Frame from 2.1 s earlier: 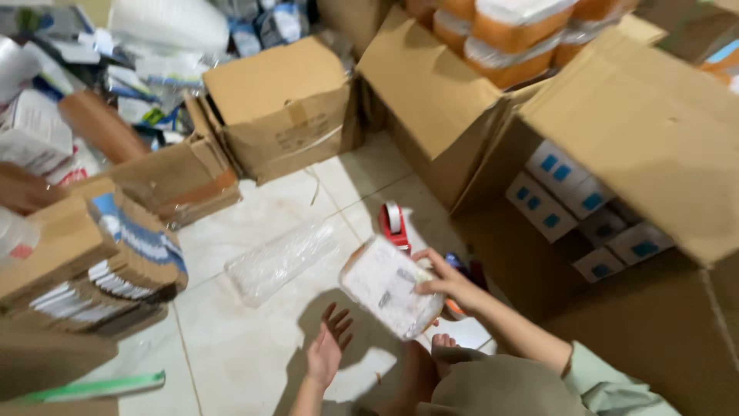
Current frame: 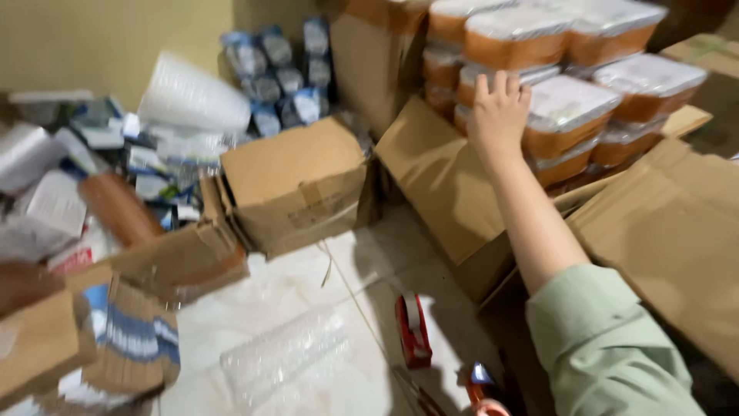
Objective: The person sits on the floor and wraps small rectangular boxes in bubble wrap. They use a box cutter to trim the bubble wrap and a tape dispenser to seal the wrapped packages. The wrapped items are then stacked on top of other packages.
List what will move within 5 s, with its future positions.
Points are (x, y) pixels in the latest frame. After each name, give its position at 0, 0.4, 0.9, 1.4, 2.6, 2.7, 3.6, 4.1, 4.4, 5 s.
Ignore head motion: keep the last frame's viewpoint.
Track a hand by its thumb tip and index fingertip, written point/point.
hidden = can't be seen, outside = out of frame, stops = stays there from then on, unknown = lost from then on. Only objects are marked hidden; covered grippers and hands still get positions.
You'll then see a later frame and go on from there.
orange-taped wrapped package: (563, 113) (527, 147) hidden hidden hidden hidden hidden hidden hidden hidden
clear bubble wrap sheet: (286, 356) (286, 356) (286, 356) (310, 392) (342, 325) (301, 334) (313, 347) stops
small white product box: hidden hidden hidden hidden hidden hidden hidden (714, 384) (669, 376) outside
right hand: (481, 106)/(483, 85) (412, 265)/(406, 253) outside (338, 390)/(323, 378) (363, 332)/(353, 315) (341, 361)/(333, 344) outside (687, 367)/(725, 392) (623, 381)/(664, 393) outside

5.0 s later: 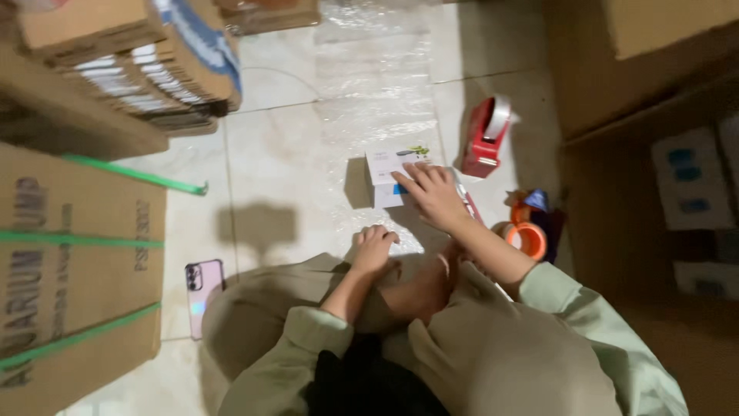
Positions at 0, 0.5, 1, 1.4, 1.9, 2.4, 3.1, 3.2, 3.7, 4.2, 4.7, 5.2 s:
clear bubble wrap sheet: (375, 116) (375, 116) (375, 116) (375, 116) (375, 116) (377, 118) (376, 138) stops
small white product box: (400, 176) (385, 174) (378, 170) (382, 168) (382, 169) (386, 220) (386, 220) (386, 220) (386, 220) (385, 210) stops
left hand: (396, 258)/(397, 244) (377, 212)/(352, 185) (368, 197)/(353, 170) (370, 196)/(355, 169) (370, 198)/(352, 171) (381, 251)/(379, 241) (385, 254)/(380, 259) (380, 240)/(376, 245) (380, 231)/(379, 234) (397, 309)/(393, 301) (399, 309)/(394, 300) (396, 292)/(399, 289)
right hand: (418, 200)/(397, 173) (391, 194)/(418, 163) (394, 188)/(413, 158) (398, 186)/(415, 158) (396, 187)/(420, 158) (391, 268)/(389, 236) (414, 250)/(416, 250) (415, 237)/(417, 237) (397, 214)/(399, 200) (396, 239)/(368, 198) (391, 239)/(366, 195) (398, 278)/(389, 250)

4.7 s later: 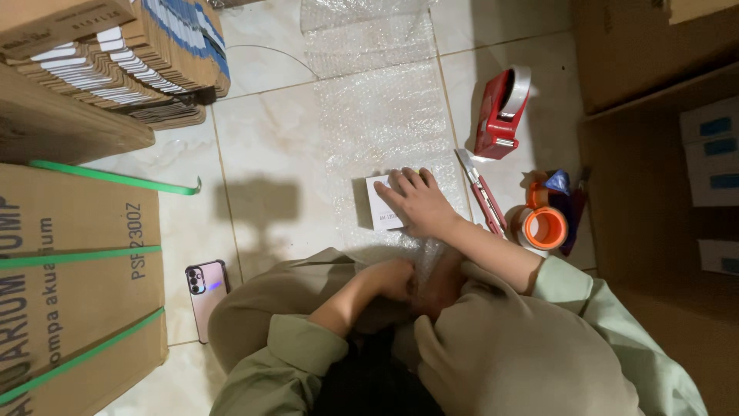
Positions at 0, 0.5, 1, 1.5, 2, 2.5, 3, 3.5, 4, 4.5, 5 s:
clear bubble wrap sheet: (381, 127) (380, 124) (380, 120) (383, 118) (384, 118) (384, 119) (381, 115) (381, 107) (379, 111) stops
left hand: (414, 301)/(407, 291) (412, 286)/(414, 282) (384, 187)/(384, 185) (389, 174)/(385, 176) (389, 174)/(388, 177) (387, 182)/(388, 183) (387, 183)/(388, 183) (387, 182)/(387, 180) (386, 183)/(385, 181) (383, 190)/(374, 156) (383, 185)/(382, 171)
right hand: (404, 230)/(376, 185) (417, 277)/(404, 245) (418, 187)/(425, 181) (415, 176)/(419, 172) (412, 180)/(420, 174) (407, 186)/(416, 178) (449, 178)/(449, 158) (510, 133)/(510, 137) (481, 161)/(482, 162) (389, 172)/(366, 133) (386, 193)/(382, 168)

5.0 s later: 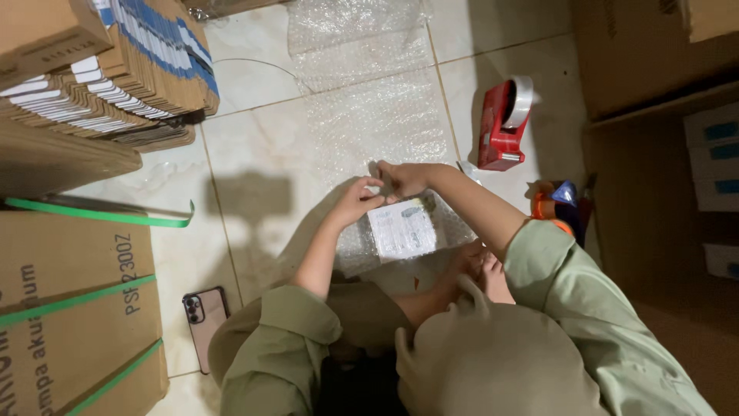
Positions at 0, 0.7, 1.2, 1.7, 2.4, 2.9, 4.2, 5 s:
clear bubble wrap sheet: (375, 127) (371, 123) (370, 125) (370, 126) (369, 129) (366, 97) (374, 133) (377, 150)
small white product box: (402, 228) (400, 228) (395, 225) (408, 242) (408, 237) (397, 202) (414, 262) (413, 270)
left hand: (383, 200)/(382, 185) (383, 202)/(388, 201) (374, 197)/(385, 188) (378, 223)/(384, 208) (380, 221)/(387, 216) (371, 158)/(384, 167) (391, 242)/(388, 236) (387, 250)/(391, 246)
right hand: (386, 209)/(381, 181) (389, 233)/(388, 194) (413, 259)/(381, 209) (412, 262)/(382, 221) (399, 252)/(394, 240) (389, 200)/(384, 184) (419, 281)/(395, 246) (424, 288)/(407, 275)

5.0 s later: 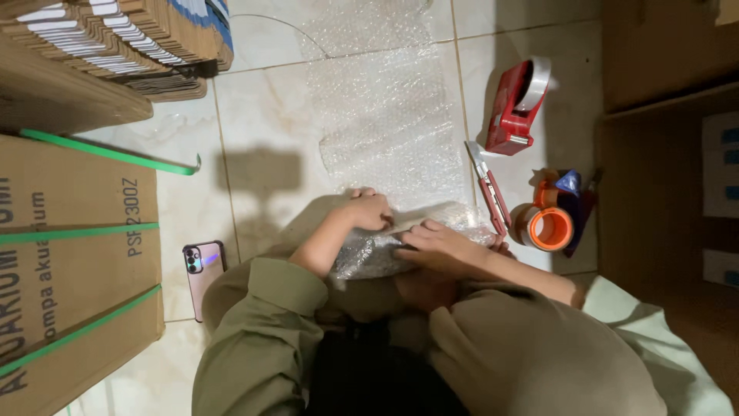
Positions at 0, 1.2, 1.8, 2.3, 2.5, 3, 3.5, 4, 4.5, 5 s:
clear bubble wrap sheet: (387, 121) (387, 105) (379, 92) (368, 83) (373, 80) (384, 83) (384, 83) (349, 52) (343, 51) (343, 51)
small white product box: (410, 245) (405, 213) (407, 209) (399, 211) (399, 211) (399, 211) (406, 213) (409, 217) stops
red box cutter: (488, 188) (488, 188) (479, 176) (388, 155) (376, 157) (516, 159) (502, 189) stops
left hand: (387, 224)/(391, 222) (395, 182)/(393, 181) (391, 181)/(393, 184) (345, 179)/(347, 146) (338, 178)/(345, 153) (339, 178)/(346, 150) (377, 162)/(382, 140) (372, 139)/(373, 111) (400, 180)/(399, 166) (399, 179)/(400, 183)
right hand: (419, 264)/(403, 250) (400, 199)/(397, 182) (482, 186)/(488, 171) (384, 164)/(371, 162) (373, 165)/(352, 164) (516, 155)/(501, 153) (422, 221)/(414, 187) (421, 244)/(389, 198) (422, 249)/(390, 210) (423, 242)/(387, 207)

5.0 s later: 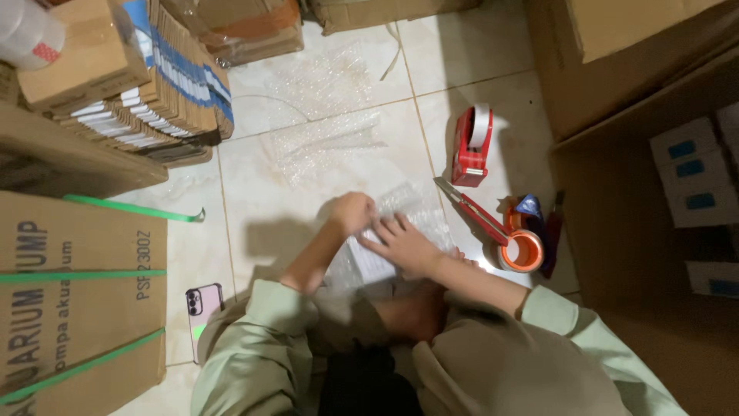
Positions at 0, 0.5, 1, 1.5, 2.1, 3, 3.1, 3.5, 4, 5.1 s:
small white product box: (387, 252) (382, 223) (375, 214) (377, 210) (378, 209) (371, 217) (370, 216) (372, 218) (349, 225) (379, 236)
left hand: (374, 215)/(375, 219) (375, 218)/(376, 214) (375, 228)/(381, 219) (368, 230)/(381, 223) (370, 229)/(384, 223) (369, 228)/(371, 232) (371, 229)/(367, 231) (365, 227)/(358, 227) (360, 247)/(323, 238) (373, 227)/(365, 230)
right hand: (401, 272)/(362, 240) (381, 237)/(375, 236) (397, 218)/(398, 215) (477, 162)/(480, 162) (471, 179)/(471, 181) (366, 215)/(380, 221) (368, 222)/(386, 225) (380, 229)/(385, 225) (361, 246)/(372, 174) (383, 215)/(397, 211)

